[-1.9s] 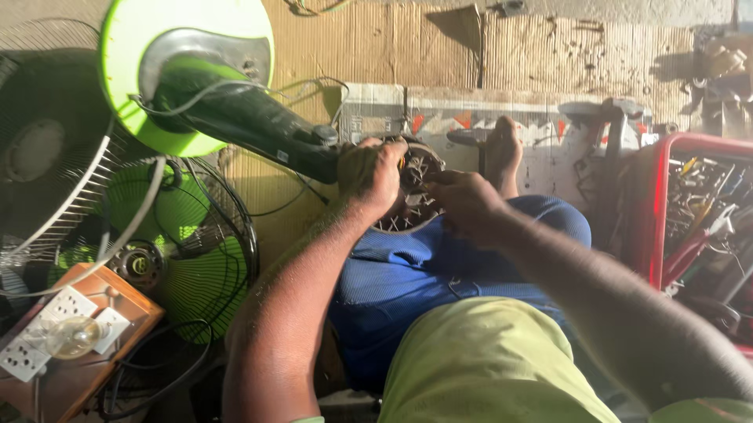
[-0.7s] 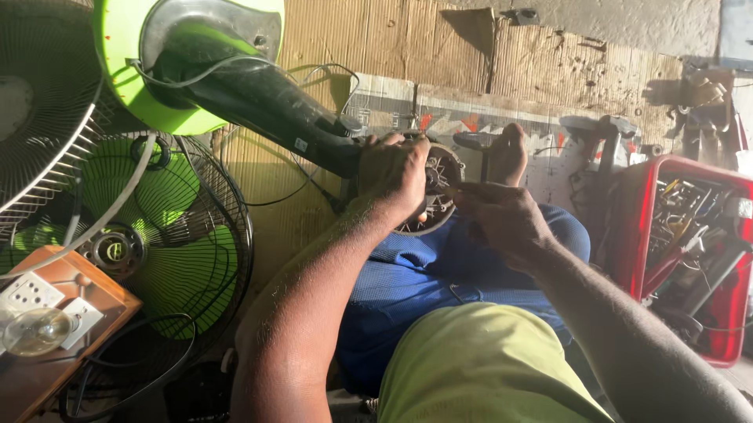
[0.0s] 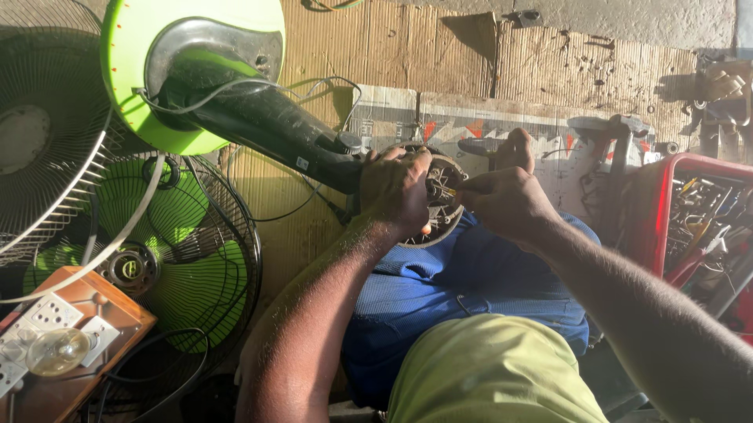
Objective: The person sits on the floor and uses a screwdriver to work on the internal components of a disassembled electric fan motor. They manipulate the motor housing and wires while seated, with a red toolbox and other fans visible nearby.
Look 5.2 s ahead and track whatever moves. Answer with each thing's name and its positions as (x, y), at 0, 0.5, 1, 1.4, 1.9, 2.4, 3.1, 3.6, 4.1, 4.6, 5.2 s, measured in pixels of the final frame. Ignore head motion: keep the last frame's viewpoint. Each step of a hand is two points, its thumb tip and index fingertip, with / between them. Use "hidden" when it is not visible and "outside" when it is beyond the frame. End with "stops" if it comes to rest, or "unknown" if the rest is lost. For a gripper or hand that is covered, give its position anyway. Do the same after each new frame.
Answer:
yellow-handled screwdriver: (451, 192) (418, 222) (433, 221) (419, 228) (417, 232) (419, 225) (419, 225) (419, 225) (430, 214) (429, 224) (416, 226)
green and black fan with open motor housing: (424, 199) (394, 225) (401, 228) (403, 229) (402, 231) (395, 231) (393, 234) (397, 230) stops
left hand: (416, 197)/(421, 171) (394, 207)/(393, 181) (396, 210)/(398, 197) (391, 218)/(396, 198) (392, 216)/(399, 200) (378, 204)/(394, 193) (400, 230)/(404, 197) (395, 217)/(402, 194) (397, 228)/(400, 201) (401, 251)/(400, 206) (401, 221)/(404, 199)
right hand: (459, 197)/(455, 185) (417, 245)/(414, 235) (434, 216)/(431, 213) (424, 243)/(419, 231) (416, 255)/(417, 234) (421, 232)/(412, 237) (422, 217)/(433, 229) (417, 247)/(420, 243) (429, 225)/(424, 212) (439, 231)/(436, 221) (420, 236)/(420, 241)

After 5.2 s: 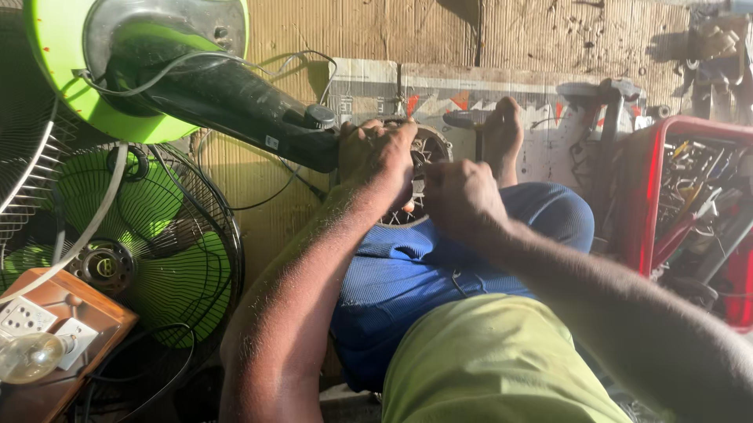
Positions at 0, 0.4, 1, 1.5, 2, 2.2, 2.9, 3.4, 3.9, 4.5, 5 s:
yellow-handled screwdriver: (424, 168) (436, 159) (424, 171) (424, 168) (423, 172) (423, 173) (455, 181) (438, 162) (422, 166) (431, 172) (422, 170)
left hand: (408, 164)/(409, 141) (403, 179)/(411, 139) (405, 151)/(412, 134) (400, 146)/(410, 134) (396, 152)/(408, 137) (399, 161)/(409, 134) (400, 157)/(409, 138) (399, 172)/(411, 132) (399, 154)/(407, 142) (403, 150)/(411, 137) (397, 152)/(407, 139)
right hand: (429, 177)/(428, 184) (438, 159)/(438, 162) (432, 186)/(428, 190) (434, 177)/(428, 172) (424, 179)/(420, 182) (423, 196)/(421, 175) (453, 193)/(454, 171) (440, 161)/(434, 156) (423, 191)/(421, 179) (435, 170)/(430, 165) (426, 185)/(425, 168)

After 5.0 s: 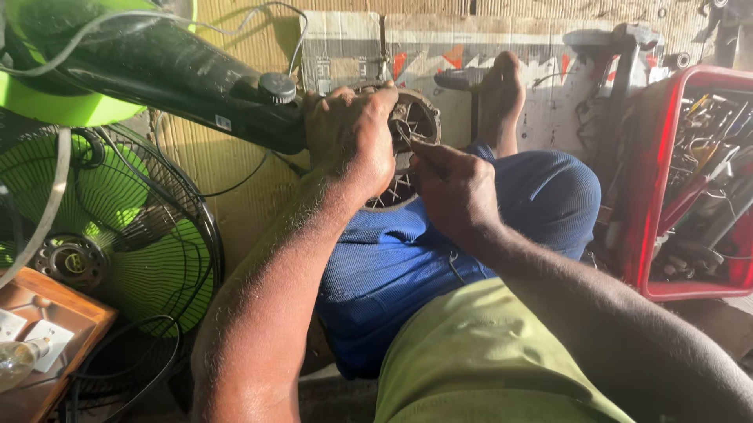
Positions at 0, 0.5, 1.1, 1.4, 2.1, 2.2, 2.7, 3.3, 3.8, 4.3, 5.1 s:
yellow-handled screwdriver: (409, 142) (405, 143) (408, 136) (405, 138) (417, 152) (412, 160) (418, 149) (419, 174) (487, 157) (464, 180) (580, 105)
green and black fan with open motor housing: (391, 147) (385, 147) (379, 149) (384, 149) (380, 149) (382, 149) (385, 147) (375, 151) stops
left hand: (380, 122)/(391, 106) (375, 112)/(389, 94) (367, 115)/(380, 105) (370, 118)/(383, 101) (375, 111)/(386, 96) (372, 121)/(384, 97) (374, 119)/(387, 97) (380, 163)/(385, 89) (403, 112)/(393, 66) (470, 146)/(461, 133) outside
right hand: (415, 159)/(413, 140) (405, 161)/(404, 142) (416, 169)/(401, 145) (411, 141)/(409, 140) (414, 161)/(419, 143) (408, 168)/(412, 150) (411, 154)/(411, 142) (424, 181)/(426, 168) (505, 172)/(484, 163) (481, 188)/(460, 184) (581, 120)/(567, 124)

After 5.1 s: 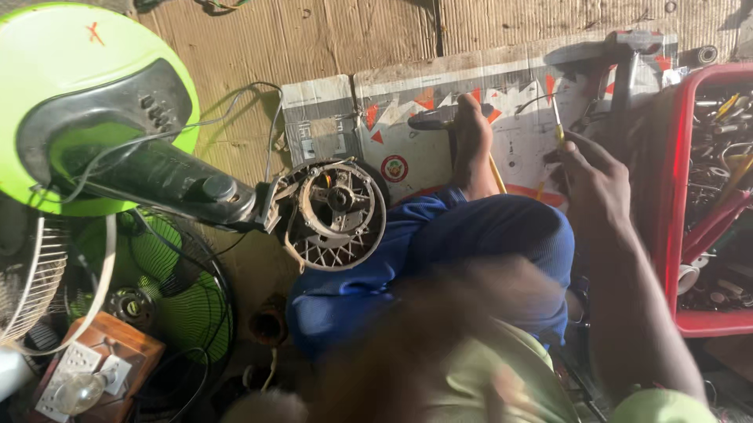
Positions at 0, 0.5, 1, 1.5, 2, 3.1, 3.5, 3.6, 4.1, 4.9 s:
yellow-handled screwdriver: (560, 134) (602, 135) (568, 140) (527, 146) (373, 205) (376, 206) (352, 215) (349, 215) (347, 217) (376, 200)
green and black fan with open motor housing: (334, 214) (334, 214) (334, 214) (341, 197) (338, 202) (359, 196) (365, 193) (364, 192) (363, 190) (305, 223)
left hand: (552, 324)/(583, 220) (663, 252)/(680, 175) (321, 252)/(318, 273) (341, 225)/(331, 229) (338, 229)/(330, 208) (344, 188)/(346, 208) (357, 190)/(358, 206) (356, 188)/(356, 205) (352, 187)/(353, 204) (315, 235)/(303, 195)
right hand: (561, 151)/(550, 153) (587, 150)/(593, 133) (529, 194)/(545, 188) (542, 163)/(526, 136) (387, 213)/(383, 197) (380, 210)/(376, 199) (361, 236)/(359, 226) (358, 242)/(356, 226) (355, 244)/(355, 219) (379, 210)/(374, 193)

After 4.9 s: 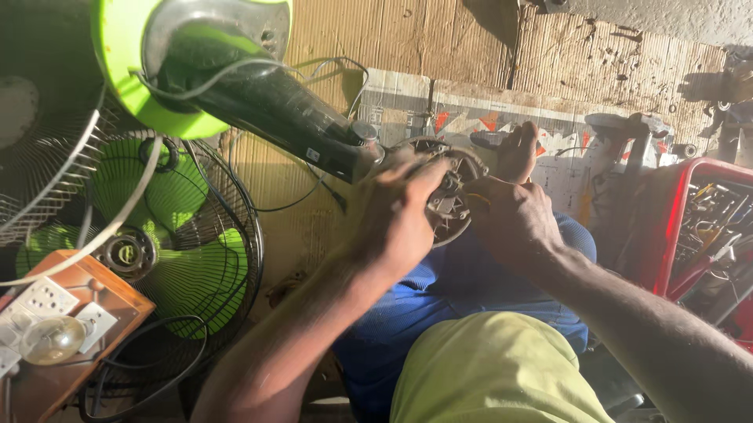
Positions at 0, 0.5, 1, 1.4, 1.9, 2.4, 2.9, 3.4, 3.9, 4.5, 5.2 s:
yellow-handled screwdriver: (468, 194) (465, 185) (456, 182) (450, 183) (469, 194) (463, 179) (452, 180) (465, 185) (455, 183) stops
left hand: (433, 206)/(436, 165) (443, 200)/(440, 134) (437, 172)/(440, 136) (440, 171)/(438, 133) (429, 161)/(438, 148) (435, 192)/(436, 149) (436, 167)/(439, 135) (436, 167)/(441, 140) (438, 167)/(442, 133) (431, 164)/(437, 144) (436, 158)/(437, 142)
right hand: (473, 203)/(464, 188) (470, 181)/(465, 172) (455, 208)/(449, 188) (447, 222)/(453, 183) (472, 188)/(475, 153) (471, 183)/(467, 175) (453, 209)/(449, 199) (472, 198)/(468, 185) (454, 205)/(452, 181) (462, 190)/(459, 176) (459, 200)/(448, 177)

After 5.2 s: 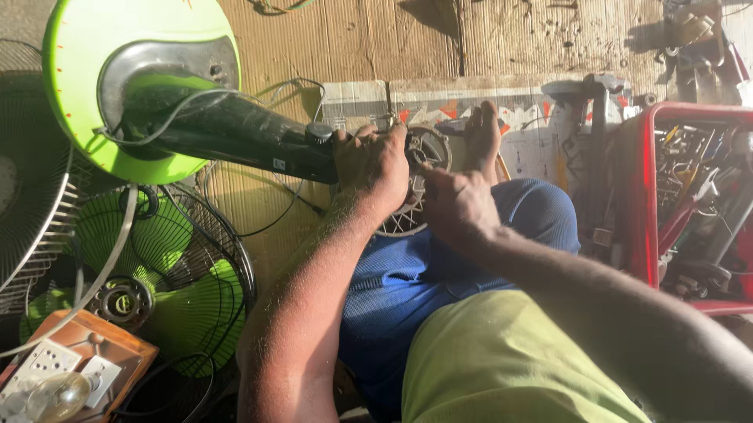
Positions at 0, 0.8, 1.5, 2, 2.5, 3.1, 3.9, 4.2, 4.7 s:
yellow-handled screwdriver: (421, 167) (429, 164) (430, 170) (436, 169) (439, 167) (433, 164) (426, 157) stops
left hand: (400, 152)/(398, 137) (409, 188)/(397, 148) (394, 160)/(397, 135) (399, 165)/(400, 140) (411, 185)/(400, 143) (406, 176)/(399, 146) (405, 150)/(403, 140) (408, 162)/(400, 139) (404, 151)/(404, 119)
right hand: (430, 187)/(416, 168) (435, 167)/(437, 167) (438, 182)/(433, 158) (445, 170)/(503, 109) (451, 168)/(446, 178) (442, 165)/(447, 179) (429, 196)/(429, 179) (426, 199)/(424, 161) (425, 189)/(425, 162)

